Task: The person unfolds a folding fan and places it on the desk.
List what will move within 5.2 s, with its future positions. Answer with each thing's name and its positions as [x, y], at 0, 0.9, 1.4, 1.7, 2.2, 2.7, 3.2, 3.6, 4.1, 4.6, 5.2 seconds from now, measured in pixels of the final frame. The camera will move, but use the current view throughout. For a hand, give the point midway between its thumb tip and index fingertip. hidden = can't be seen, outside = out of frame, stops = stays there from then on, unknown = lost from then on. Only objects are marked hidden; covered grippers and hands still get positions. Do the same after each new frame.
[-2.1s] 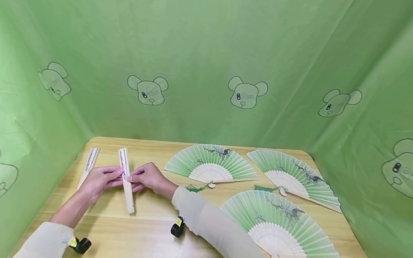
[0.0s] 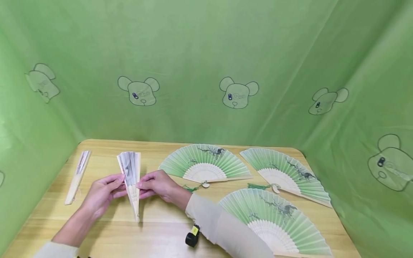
grey folding fan with red blossoms: [131, 181] [147, 181] [148, 181] [149, 180] [150, 179] [151, 176] [152, 174] [153, 170] [154, 168] [155, 165] [154, 162]
left hand: [136, 175] [150, 178] [149, 178] [150, 178] [148, 177] [147, 176] [146, 176] [143, 175] [141, 175] [139, 176] [135, 178]
right hand: [147, 185] [164, 186] [167, 186] [168, 187] [171, 187] [176, 183] [180, 181] [182, 178] [184, 176] [187, 174] [189, 173]

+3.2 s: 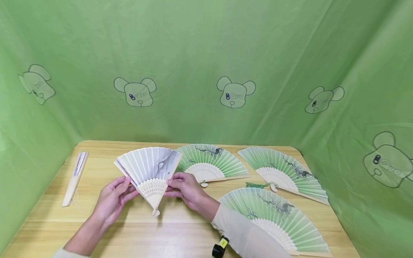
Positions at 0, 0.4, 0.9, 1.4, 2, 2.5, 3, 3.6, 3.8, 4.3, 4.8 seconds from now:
grey folding fan with red blossoms: [150, 175] [151, 171] [152, 168] [153, 165] [152, 163] [152, 162] [152, 162] [151, 161] [150, 161] [151, 160] [146, 160]
left hand: [144, 177] [141, 176] [139, 176] [136, 177] [133, 179] [131, 180] [129, 182] [126, 183] [126, 183] [123, 187] [119, 185]
right hand: [178, 181] [180, 178] [182, 176] [185, 174] [187, 173] [187, 173] [189, 174] stops

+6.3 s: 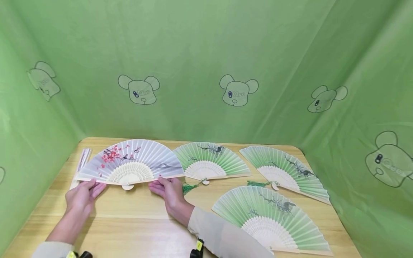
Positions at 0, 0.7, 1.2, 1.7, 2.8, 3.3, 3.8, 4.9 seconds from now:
grey folding fan with red blossoms: [130, 161] [126, 158] [122, 156] [122, 158] [126, 159] stops
left hand: [108, 175] [105, 172] [101, 168] [102, 168] [105, 174] [106, 174] unknown
right hand: [168, 177] [163, 173] [160, 168] [161, 169] [166, 168] [166, 169] [166, 170] [144, 188]

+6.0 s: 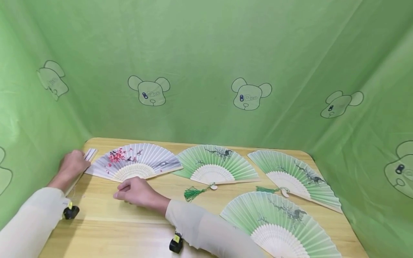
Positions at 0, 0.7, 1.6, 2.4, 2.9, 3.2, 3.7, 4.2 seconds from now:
grey folding fan with red blossoms and cord: [88, 158] [80, 174] [84, 176] [91, 177] [103, 178] [105, 178] [114, 178] [124, 182]
left hand: [99, 163] [100, 165] [102, 164] [104, 164] [114, 163] [115, 162] [120, 160] [128, 162]
right hand: [128, 192] [117, 187] [115, 185] [110, 185] [119, 181] [121, 180] [126, 180] [136, 184]

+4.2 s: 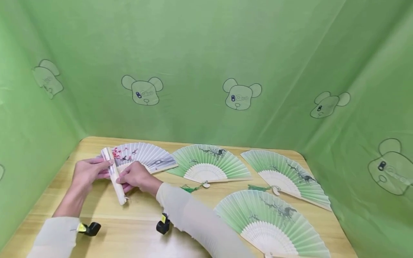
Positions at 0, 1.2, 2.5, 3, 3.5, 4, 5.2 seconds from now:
grey folding fan with red blossoms and cord: [115, 176] [147, 180] [174, 191] [177, 192] [178, 191] [181, 188] [184, 181]
left hand: [122, 160] [153, 168] [178, 178] [180, 180] [180, 179] [186, 184] [184, 182]
right hand: [130, 181] [161, 188] [188, 201] [191, 204] [194, 202] [196, 201] [201, 196]

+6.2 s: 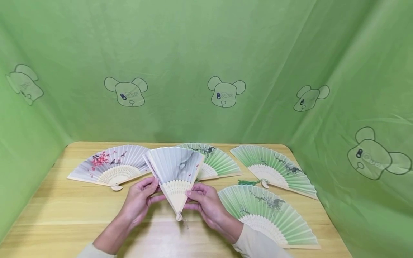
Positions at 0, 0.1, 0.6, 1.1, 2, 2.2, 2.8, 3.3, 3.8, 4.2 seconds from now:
grey folding fan with red blossoms and cord: [176, 178] [176, 177] [177, 176] [177, 175] [179, 172] [179, 172] [180, 169] [181, 167] [181, 165] [181, 163]
left hand: [171, 179] [171, 179] [169, 180] [167, 181] [164, 183] [164, 184] [163, 184] [162, 182] [160, 182] [160, 180]
right hand: [197, 191] [197, 191] [199, 191] [201, 190] [207, 189] [207, 189] [209, 185] stops

